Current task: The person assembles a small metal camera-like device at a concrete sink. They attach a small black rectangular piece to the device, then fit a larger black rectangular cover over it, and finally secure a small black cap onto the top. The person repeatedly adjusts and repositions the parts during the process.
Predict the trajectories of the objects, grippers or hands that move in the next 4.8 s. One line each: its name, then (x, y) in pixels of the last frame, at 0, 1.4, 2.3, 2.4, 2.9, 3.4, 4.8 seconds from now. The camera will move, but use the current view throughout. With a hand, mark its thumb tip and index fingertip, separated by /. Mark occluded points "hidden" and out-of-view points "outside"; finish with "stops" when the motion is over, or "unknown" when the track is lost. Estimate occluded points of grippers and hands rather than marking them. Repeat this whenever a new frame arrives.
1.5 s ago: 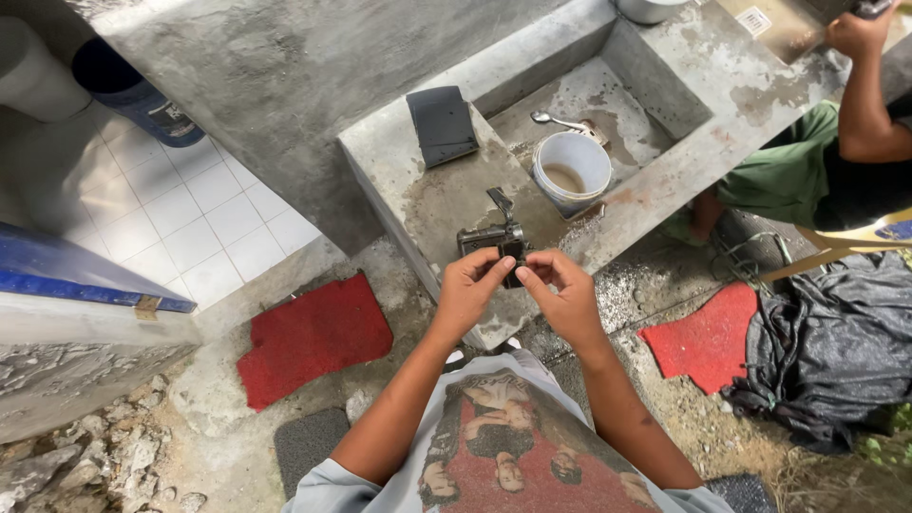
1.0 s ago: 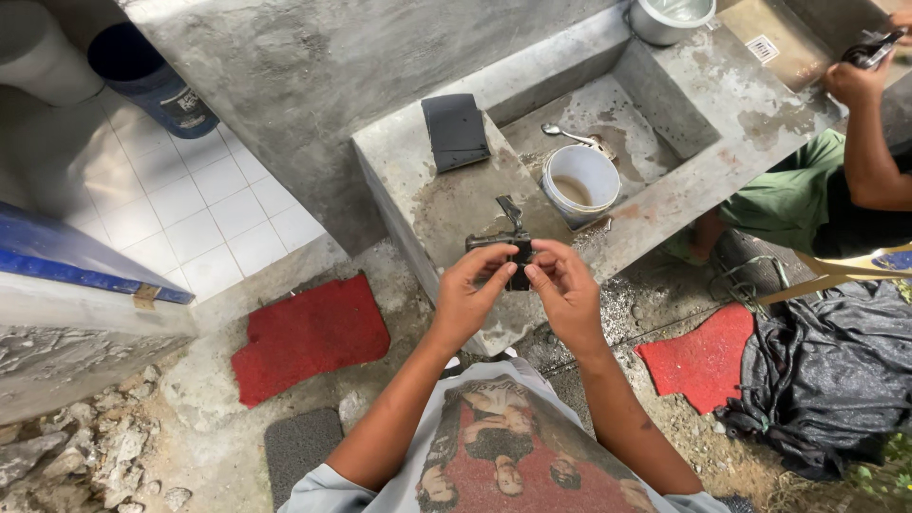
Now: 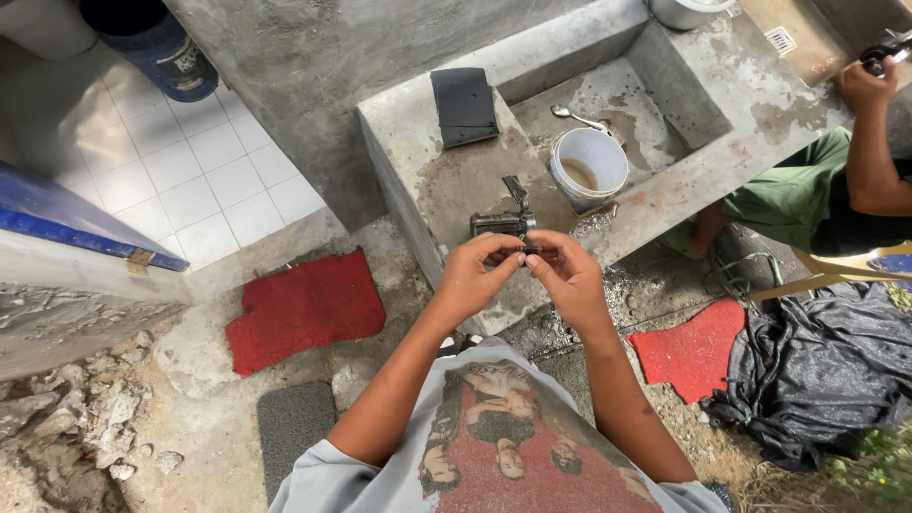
dark metal caliper-like device: (502, 225) (502, 225) (502, 225) (502, 225) (510, 238) stops
small black folded piece: (526, 248) (555, 262) (550, 262) (544, 245) hidden hidden hidden
left hand: (519, 257)/(519, 246) (551, 281)/(547, 255) (515, 277)/(501, 256) (510, 263)/(495, 235) (520, 269)/(507, 237) (523, 265)/(512, 247) (514, 228)/(497, 222)
right hand: (531, 262)/(532, 240) (558, 267)/(558, 248) (547, 266)/(543, 256) (547, 252)/(543, 241) (524, 234)/(522, 219) (541, 237)/(538, 231) (523, 233)/(517, 222)

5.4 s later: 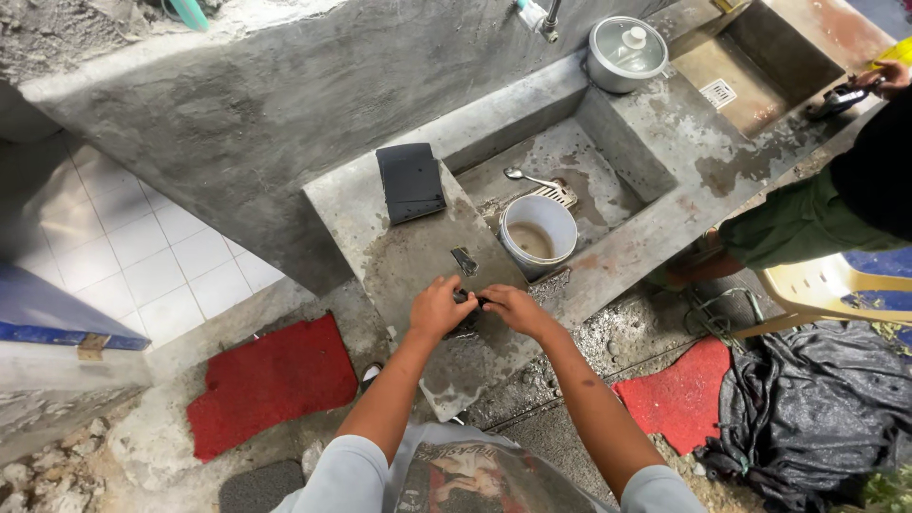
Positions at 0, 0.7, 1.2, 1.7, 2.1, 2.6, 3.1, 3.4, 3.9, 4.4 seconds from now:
right hand: (482, 307)/(476, 292) (490, 305)/(476, 291) (489, 306)/(475, 290) (489, 302)/(478, 294) (487, 309)/(478, 293) (487, 342)/(478, 292) (489, 340)/(478, 290) (491, 339)/(479, 290) (486, 335)/(482, 286) (495, 322)/(476, 285)

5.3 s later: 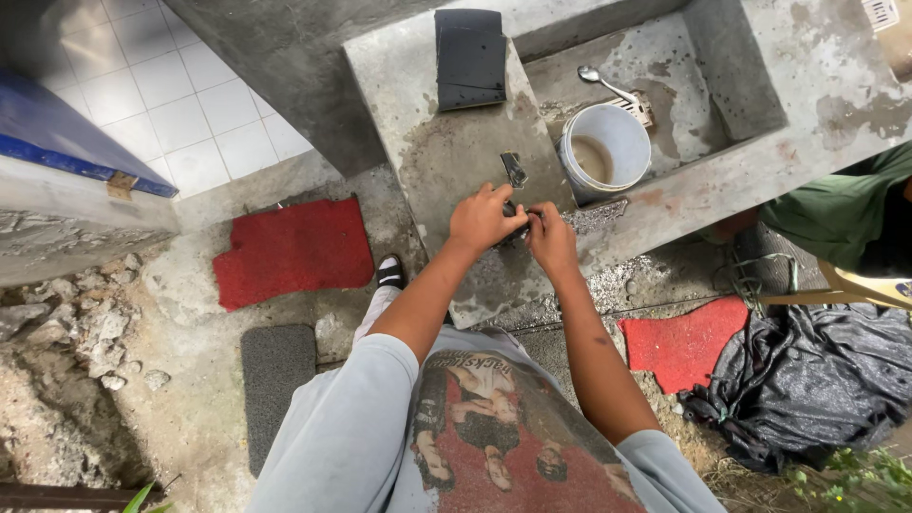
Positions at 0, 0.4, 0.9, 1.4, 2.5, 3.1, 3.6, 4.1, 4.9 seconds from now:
left hand: (522, 209)/(506, 198) (523, 209)/(507, 195) (519, 205)/(505, 194) (515, 204)/(501, 201) (504, 201)/(493, 200) (503, 206)/(491, 206) (509, 197)/(495, 196) (511, 201)/(499, 194) (504, 216)/(482, 182)

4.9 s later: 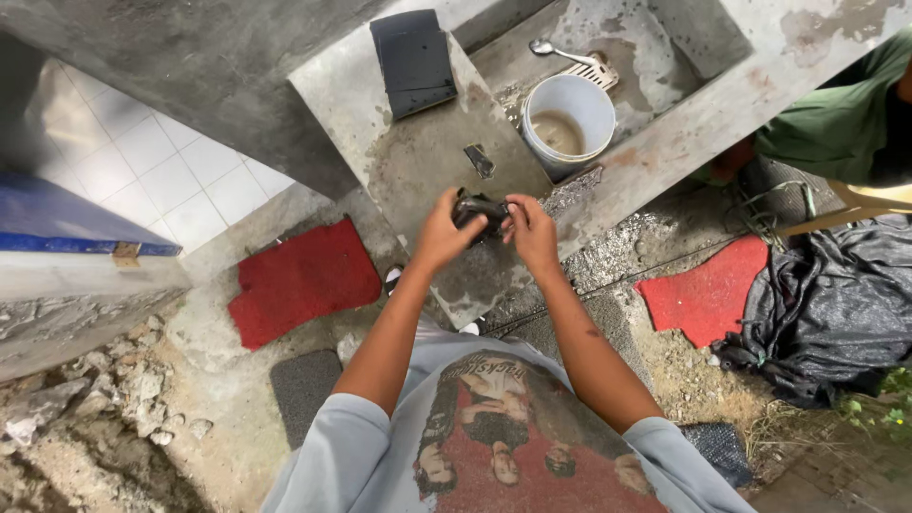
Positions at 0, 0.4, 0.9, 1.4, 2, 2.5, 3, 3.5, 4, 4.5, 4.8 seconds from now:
left hand: (480, 208)/(453, 179) (485, 234)/(476, 208) (488, 232)/(480, 208) (476, 235)/(473, 211) (475, 235)/(454, 182) stops

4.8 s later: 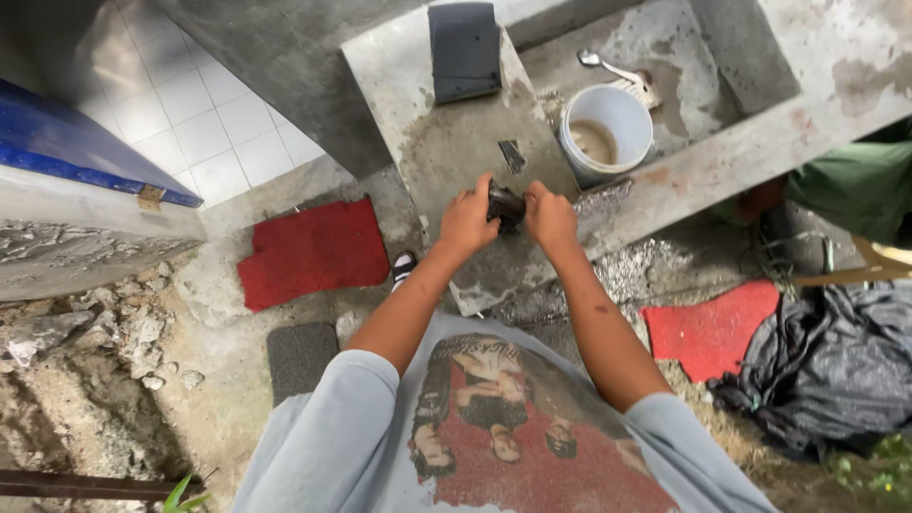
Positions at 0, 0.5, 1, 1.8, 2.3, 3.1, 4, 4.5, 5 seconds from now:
dark metal caliper-like device: (506, 208) (504, 209) (502, 209) (503, 209) (503, 209) (507, 210) (481, 220) (475, 220) (483, 220)
small black folded piece: hidden hidden hidden hidden hidden (541, 239) (510, 235) (514, 292) (511, 290)
left hand: (499, 223)/(489, 169) (496, 223)/(486, 170) (496, 227)/(486, 173) (493, 224)/(483, 171) (496, 223)/(485, 171) (497, 229)/(484, 177) (477, 235)/(457, 190) (467, 221)/(463, 182) (487, 217)/(471, 193)
right hand: (525, 191)/(528, 193) (525, 193)/(524, 200) (526, 192)/(527, 194) (526, 192)/(525, 193) (526, 189)/(526, 192) (543, 235)/(541, 232) (515, 236)/(511, 228) (514, 290)/(516, 285) (515, 281)/(520, 275)

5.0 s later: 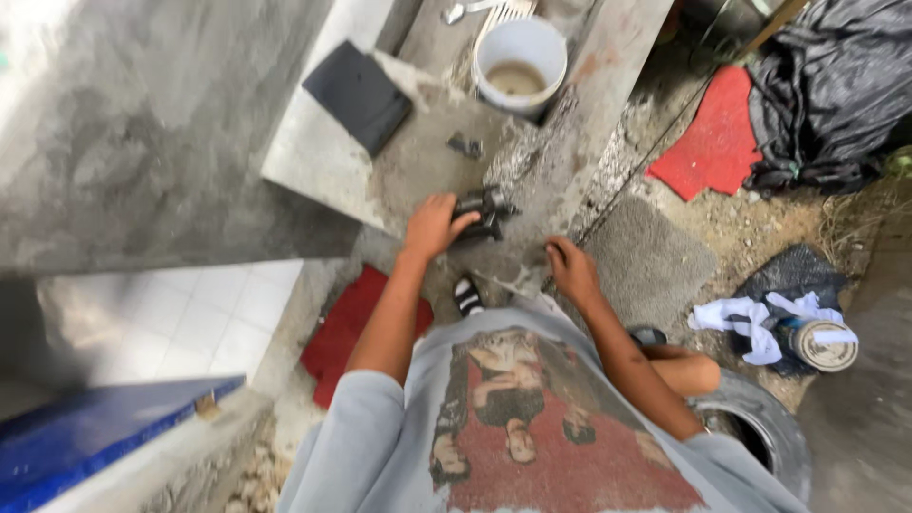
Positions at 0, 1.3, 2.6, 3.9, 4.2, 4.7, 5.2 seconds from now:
dark metal caliper-like device: (482, 215) (458, 221) (480, 209) (489, 201) stops
small black folded piece: (547, 249) (558, 266) (524, 205) hidden hidden hidden hidden
left hand: (483, 211)/(455, 202) (450, 211)/(448, 216) (463, 313)/(440, 304) (510, 239)/(464, 191) (485, 228)/(466, 190) (488, 218)/(468, 191) (486, 219)/(466, 191)
right hand: (544, 241)/(544, 233) (558, 254)/(560, 255) (512, 209)/(511, 200) (508, 201)/(508, 198) (504, 189)/(505, 189) (509, 193)/(512, 193) (515, 206)/(517, 206)

